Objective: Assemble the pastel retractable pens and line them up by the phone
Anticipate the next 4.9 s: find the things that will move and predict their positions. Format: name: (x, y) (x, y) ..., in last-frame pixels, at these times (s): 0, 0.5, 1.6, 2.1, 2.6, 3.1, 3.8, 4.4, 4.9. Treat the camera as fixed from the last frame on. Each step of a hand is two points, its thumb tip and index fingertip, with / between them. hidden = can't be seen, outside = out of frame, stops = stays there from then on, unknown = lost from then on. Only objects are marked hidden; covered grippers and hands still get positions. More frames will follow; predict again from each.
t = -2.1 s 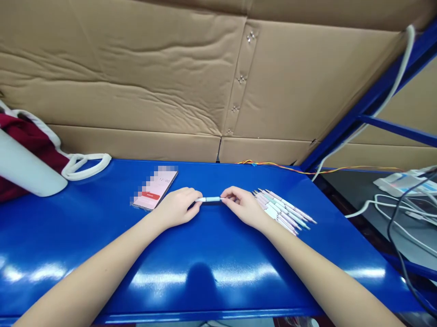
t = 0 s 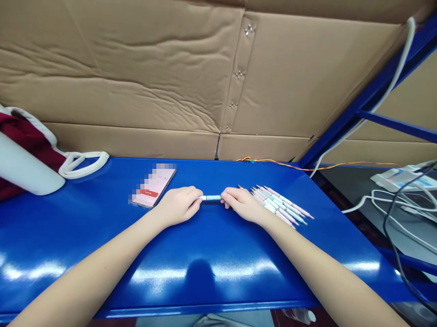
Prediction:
pastel blue pen: (207, 197) (206, 192) (182, 187) stops
pastel pink pen: hidden hidden (214, 197) (211, 198) (208, 199) stops
right hand: (222, 195)/(223, 203) (226, 189)/(226, 193) (223, 187)/(224, 189) (225, 200)/(225, 209) (220, 205)/(220, 198) (220, 197)/(220, 203) (221, 202)/(220, 196) (223, 197)/(223, 196) (228, 193)/(226, 193)

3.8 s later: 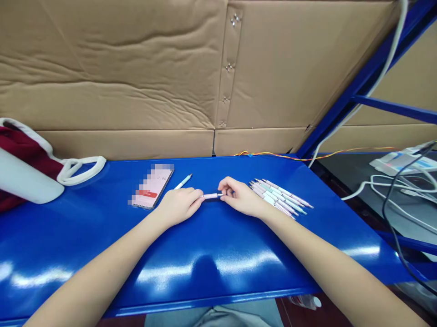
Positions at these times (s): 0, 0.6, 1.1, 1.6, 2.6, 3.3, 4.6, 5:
pastel pink pen: (206, 196) (205, 196) (204, 195) (204, 194) (198, 191) hidden (202, 198) (202, 199)
small metal pen tip: (221, 194) hidden hidden hidden (202, 202) hidden hidden hidden
right hand: (220, 198)/(218, 192) (222, 193)/(221, 192) (226, 189)/(225, 189) (226, 186)/(229, 189) (199, 210)/(194, 208) (210, 196)/(209, 201) (221, 198)/(220, 201) (225, 197)/(225, 200)

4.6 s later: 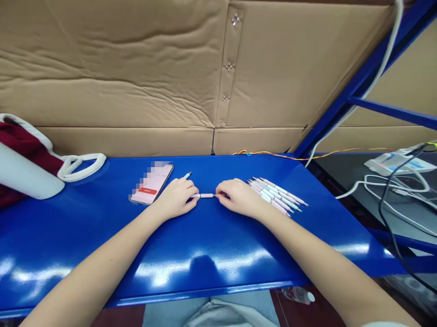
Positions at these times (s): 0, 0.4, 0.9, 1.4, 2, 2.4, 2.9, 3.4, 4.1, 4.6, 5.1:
pastel pink pen: (201, 195) (201, 196) (203, 195) (203, 191) (199, 183) (203, 188) (203, 190) stops
small metal pen tip: hidden hidden hidden (214, 205) (218, 194) (221, 187) (219, 189) (219, 190) hidden hidden hidden
left hand: (198, 197)/(198, 195) (198, 196)/(199, 196) (199, 196)/(199, 196) (200, 195)/(199, 193) (196, 187)/(197, 186) (199, 191)/(201, 189) (199, 193)/(201, 190) (200, 194)/(201, 192) stops
right hand: (219, 195)/(218, 198) (223, 195)/(223, 197) (221, 192)/(220, 195) (223, 187)/(221, 189) (215, 200)/(213, 200) (220, 189)/(220, 189) (219, 191)/(218, 191) (220, 192)/(219, 190) (218, 190)/(218, 196) (219, 194)/(219, 191) (219, 193)/(220, 196)

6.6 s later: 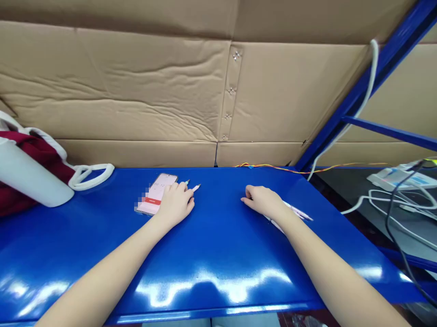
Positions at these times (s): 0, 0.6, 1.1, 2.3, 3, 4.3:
pastel pink pen: (194, 189) (182, 193) stops
pastel pink pen: hidden (233, 216) (210, 205) (210, 208) (210, 208) (209, 201)
left hand: (194, 197)/(192, 196) (203, 199)/(201, 202) (209, 208)/(208, 206) (207, 209)/(211, 207) (207, 210)/(210, 206) (211, 211)/(212, 210)
right hand: (244, 198)/(249, 198) (238, 184)/(241, 189) (222, 203)/(222, 208) (224, 209)/(224, 210) (224, 205)/(223, 211) (217, 213)/(216, 213)

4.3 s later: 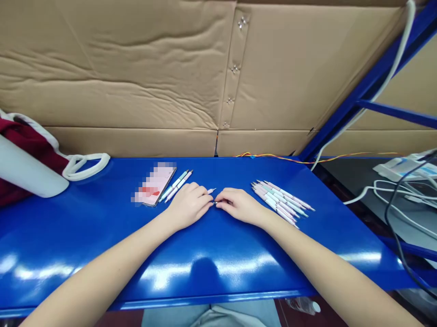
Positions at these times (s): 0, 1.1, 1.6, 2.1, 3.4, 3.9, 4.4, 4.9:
pastel pink pen: (209, 192) (202, 195) (205, 191) (206, 192) (204, 201) stops
small metal pen tip: (215, 203) hidden (226, 200) (226, 200) (219, 199) hidden hidden hidden
thin pen refill: hidden (208, 210) (228, 185) (223, 189) hidden hidden hidden hidden
left hand: (211, 202)/(211, 200) (200, 196)/(198, 193) (203, 194)/(200, 194) (205, 195)/(201, 194) (200, 202)/(200, 202) (202, 203)/(202, 202) stops
right hand: (217, 203)/(215, 204) (210, 213)/(212, 207) (233, 184)/(232, 186) (228, 188)/(226, 190) (223, 200)/(220, 200) (223, 198)/(220, 202) (222, 202)/(221, 202) (222, 201)/(222, 209)

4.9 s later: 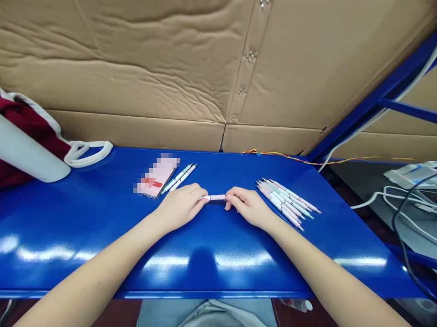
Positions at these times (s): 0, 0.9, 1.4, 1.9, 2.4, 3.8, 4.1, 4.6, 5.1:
pastel pink pen: (210, 197) (211, 198) (206, 191) (189, 177) (188, 181) stops
pastel pink pen: hidden hidden hidden hidden (259, 218) (215, 203) stops
left hand: (206, 199)/(207, 199) (206, 201)/(207, 199) (204, 194)/(200, 194) (191, 182)/(185, 182) (204, 195)/(199, 195) (206, 205)/(208, 204) stops
right hand: (227, 197)/(226, 205) (226, 200)/(225, 198) (236, 198)/(236, 192) (263, 191)/(265, 192) (257, 189)/(259, 189) (230, 207)/(229, 205) (230, 206)/(230, 207) (230, 206)/(229, 206) (231, 200)/(230, 206)

